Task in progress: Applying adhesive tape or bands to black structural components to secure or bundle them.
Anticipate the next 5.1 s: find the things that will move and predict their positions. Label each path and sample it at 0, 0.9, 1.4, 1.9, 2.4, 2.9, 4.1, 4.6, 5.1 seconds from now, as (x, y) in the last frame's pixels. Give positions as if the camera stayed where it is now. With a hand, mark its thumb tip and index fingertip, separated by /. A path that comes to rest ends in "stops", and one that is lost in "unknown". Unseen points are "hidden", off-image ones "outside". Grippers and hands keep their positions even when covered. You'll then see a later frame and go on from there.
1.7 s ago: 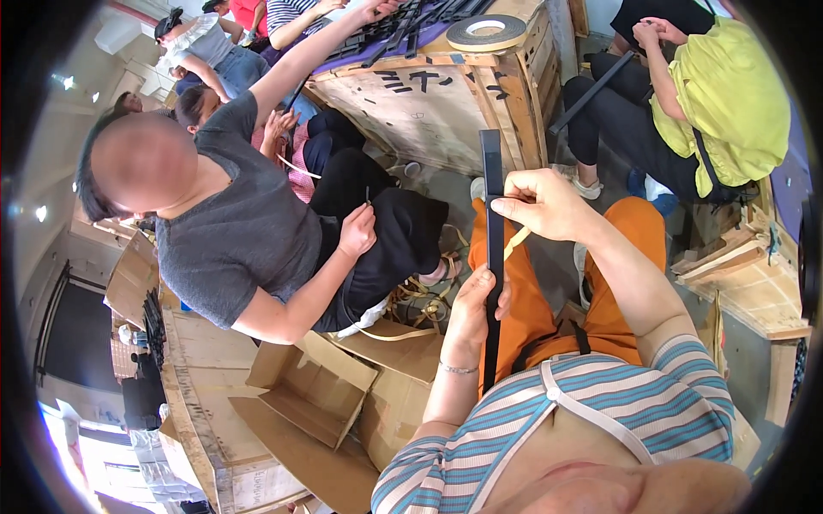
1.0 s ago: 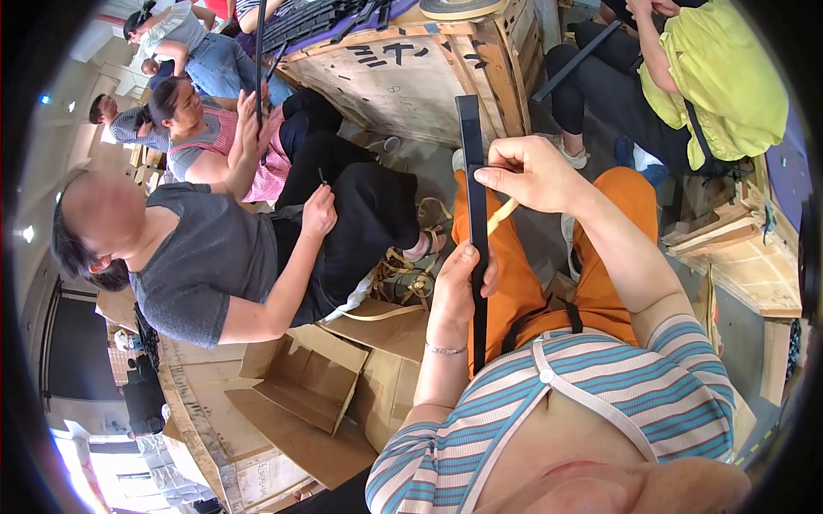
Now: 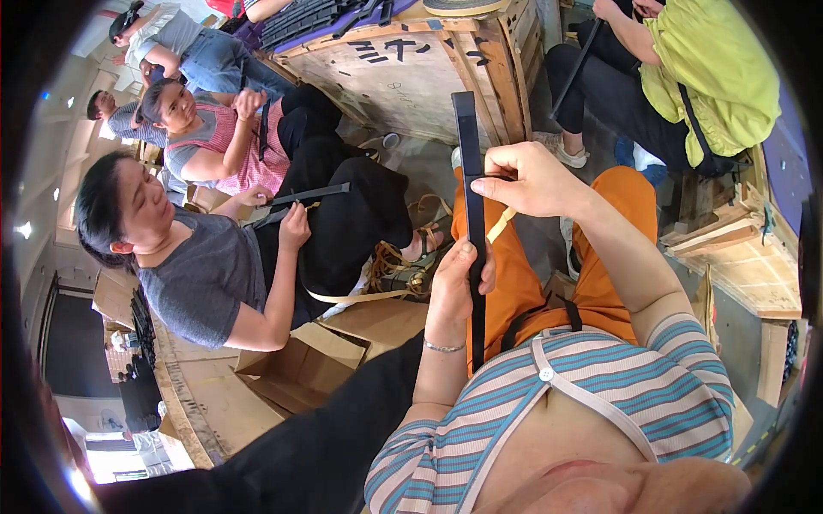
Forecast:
long black bar: (476, 224) (479, 222) (503, 216) (510, 206) (506, 217) (487, 222) (452, 213) (469, 228) (487, 237)
black tape strip with yellow backing: (503, 221) (518, 212) (550, 216) (572, 218) (569, 222) (536, 211) (523, 250) (535, 256) (544, 252)
left hand: (467, 240)/(487, 250) (469, 241)/(491, 250) (488, 242)/(505, 250) (518, 242)/(503, 229) (512, 241)/(514, 234) (476, 237)/(504, 241) (461, 229)/(446, 228) (467, 236)/(476, 240) (467, 231)/(496, 255)
right hand: (479, 188)/(508, 187) (495, 190)/(504, 190) (531, 194)/(535, 191) (552, 193)/(544, 187) (555, 190)/(557, 183) (526, 179)/(546, 183) (490, 198)/(516, 196) (499, 199)/(523, 198) (505, 196)/(520, 193)

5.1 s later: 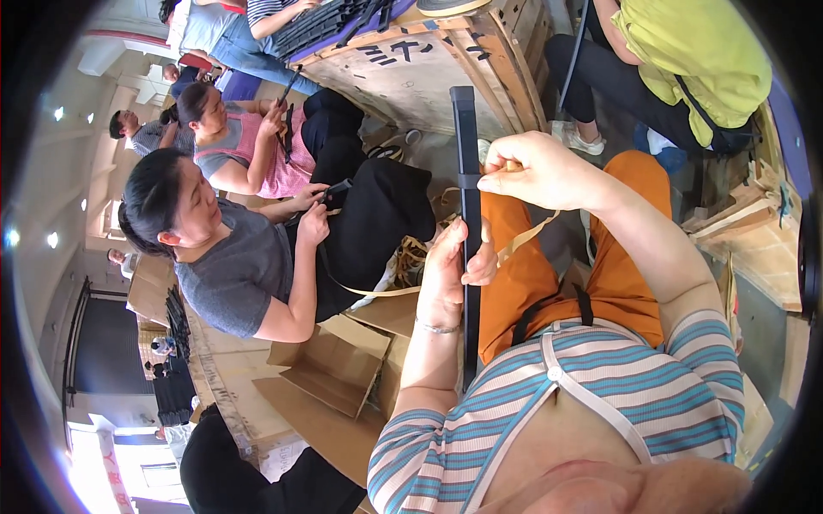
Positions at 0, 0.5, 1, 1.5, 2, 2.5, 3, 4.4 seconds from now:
long black bar: (472, 224) (474, 220) (469, 224) (466, 213) (400, 207) (431, 215) (438, 211) (450, 191)
black tape strip with yellow backing: (527, 235) (517, 218) (517, 238) (518, 242) (531, 227) (518, 234) (521, 239) (532, 234)
left hand: (453, 218)/(482, 240) (456, 213)/(489, 227) (453, 215)/(485, 225) (461, 217)/(482, 224) (397, 219)/(431, 223) (385, 182)/(432, 197) (406, 172)/(430, 188) (443, 184)/(460, 193)
right hand: (484, 184)/(502, 181) (487, 180)/(493, 178) (482, 182)/(488, 183) (473, 182)/(491, 182) (528, 197)/(540, 199) (538, 190)/(552, 198) (541, 194)/(554, 203) (533, 190)/(542, 197)

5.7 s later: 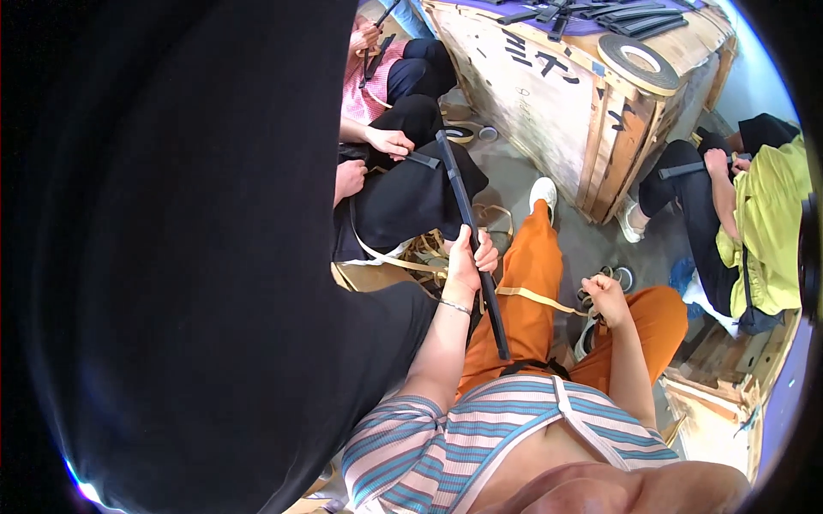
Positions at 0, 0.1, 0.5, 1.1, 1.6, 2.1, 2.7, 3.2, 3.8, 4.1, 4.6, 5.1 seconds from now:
long black bar: (471, 234) (468, 233) (467, 231) (470, 230) (476, 226) (492, 227) (486, 226) (474, 228) (468, 240) (467, 245) (462, 252) hidden
black tape strip with yellow backing: (547, 301) (544, 301) (544, 302) (547, 302) (531, 248) (519, 114) (553, 222) (553, 251) (551, 271) (556, 280) (557, 294) (548, 304)
left hand: (463, 223)/(480, 241) (461, 223)/(477, 242) (457, 221)/(470, 241) (464, 223)/(478, 244) (477, 231)/(491, 253) (490, 241)/(500, 263) (482, 234)/(494, 255) (472, 235)/(486, 257) (469, 246)/(481, 265) (478, 259)/(483, 274) (478, 284)/(481, 302) unknown
right hand: (584, 281)/(587, 292) (583, 280)/(586, 291) (580, 280)/(582, 290) (583, 281)/(587, 292) (555, 178)/(565, 168) (492, 116)/(506, 102) (567, 188)/(577, 184) (591, 226)/(598, 220) (588, 261)/(594, 254) (594, 269)/(598, 260) (592, 286)/(597, 274) (585, 286)/(589, 276)

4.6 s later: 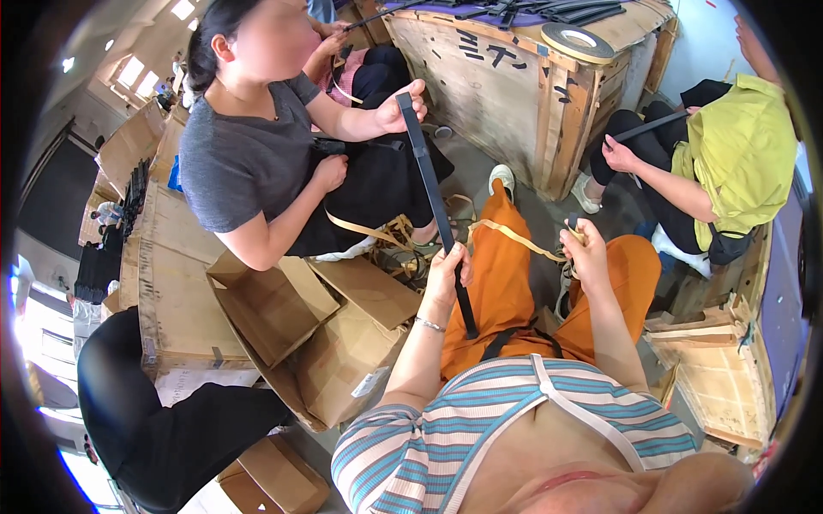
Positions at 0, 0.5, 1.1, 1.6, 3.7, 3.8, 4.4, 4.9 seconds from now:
long black bar: (440, 216) hidden hidden (432, 215) (499, 205) (494, 202) (487, 170) (503, 193)
black tape strip with yellow backing: (532, 245) (526, 255) (521, 262) (523, 260) (533, 133) (535, 138) (526, 204) (533, 217)
right hand: (562, 232)/(565, 222) (557, 232)/(558, 224) (553, 231)/(555, 221) (553, 232)/(555, 223) (530, 103)/(554, 97) (537, 112)/(557, 105) (520, 221)/(518, 183) (532, 237)/(534, 195)

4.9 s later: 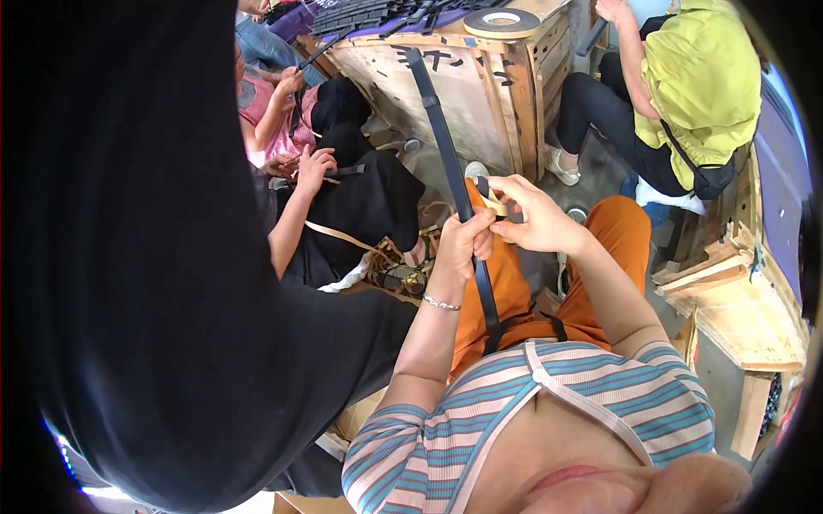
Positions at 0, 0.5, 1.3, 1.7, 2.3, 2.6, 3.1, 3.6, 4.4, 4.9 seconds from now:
long black bar: (458, 190) (464, 185) (489, 180) (486, 176) (482, 184) (485, 198) (489, 204) stops
black tape strip with yellow backing: (494, 206) (493, 202) (515, 211) (520, 216) (509, 208) (520, 221) (531, 218) stops
left hand: (487, 208)/(488, 218) (500, 205)/(493, 209) (503, 232)/(512, 238) (503, 230)/(513, 233) (500, 231)/(502, 238) (503, 234)/(514, 237) (494, 237)/(511, 249) stops
right hand: (497, 226)/(488, 184) (499, 244)/(496, 191) (539, 183)/(527, 181) (568, 125)/(568, 111) (500, 207)/(504, 196) (518, 184)/(508, 192) (509, 182)/(512, 191) (508, 191)/(516, 200) (504, 192)/(516, 202) (500, 191)/(510, 201)

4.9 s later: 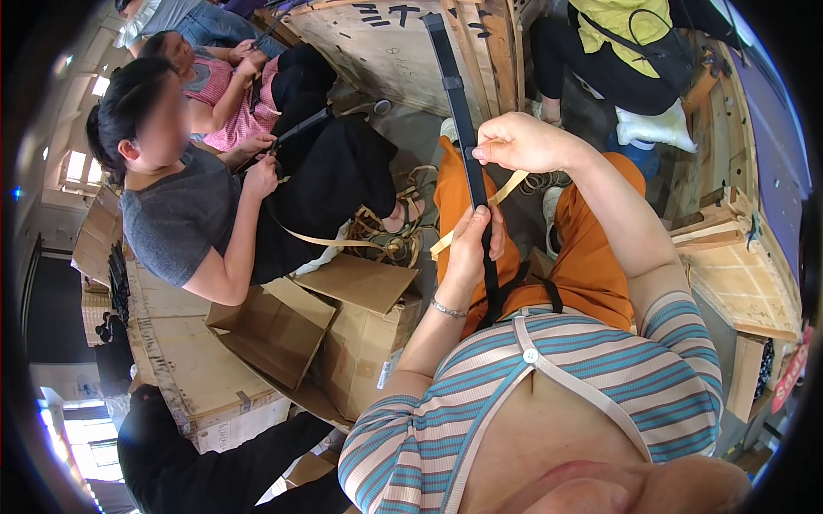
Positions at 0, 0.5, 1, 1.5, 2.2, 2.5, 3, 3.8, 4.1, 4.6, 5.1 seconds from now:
long black bar: (471, 164) (470, 164) (471, 172) (476, 169) (451, 158) (423, 190) (402, 232) (402, 221) (411, 218) (415, 211) (417, 208)
black tape strip with yellow backing: (512, 184) (510, 184) (505, 183) (513, 183) (499, 172) (452, 194) (425, 225) (427, 222) (433, 210) (439, 201) (433, 215)
left hand: (479, 203)/(498, 218) (480, 204)/(497, 217) (483, 206)/(497, 219) (477, 205)/(495, 214) (447, 195)/(463, 208) (418, 232)/(429, 244) (407, 261)/(418, 269) (409, 252)/(420, 261) (415, 248)/(425, 257) (415, 237)/(426, 249) (417, 229)/(429, 242)
right hand: (476, 153)/(489, 163) (477, 155)/(488, 161) (471, 155)/(492, 160) (488, 158)/(515, 156) (486, 144)/(509, 149) (426, 92)/(428, 102) (377, 138)/(381, 146) (373, 127)/(391, 142) (382, 126)/(398, 139) (413, 136)/(415, 146) (423, 203)/(421, 198)

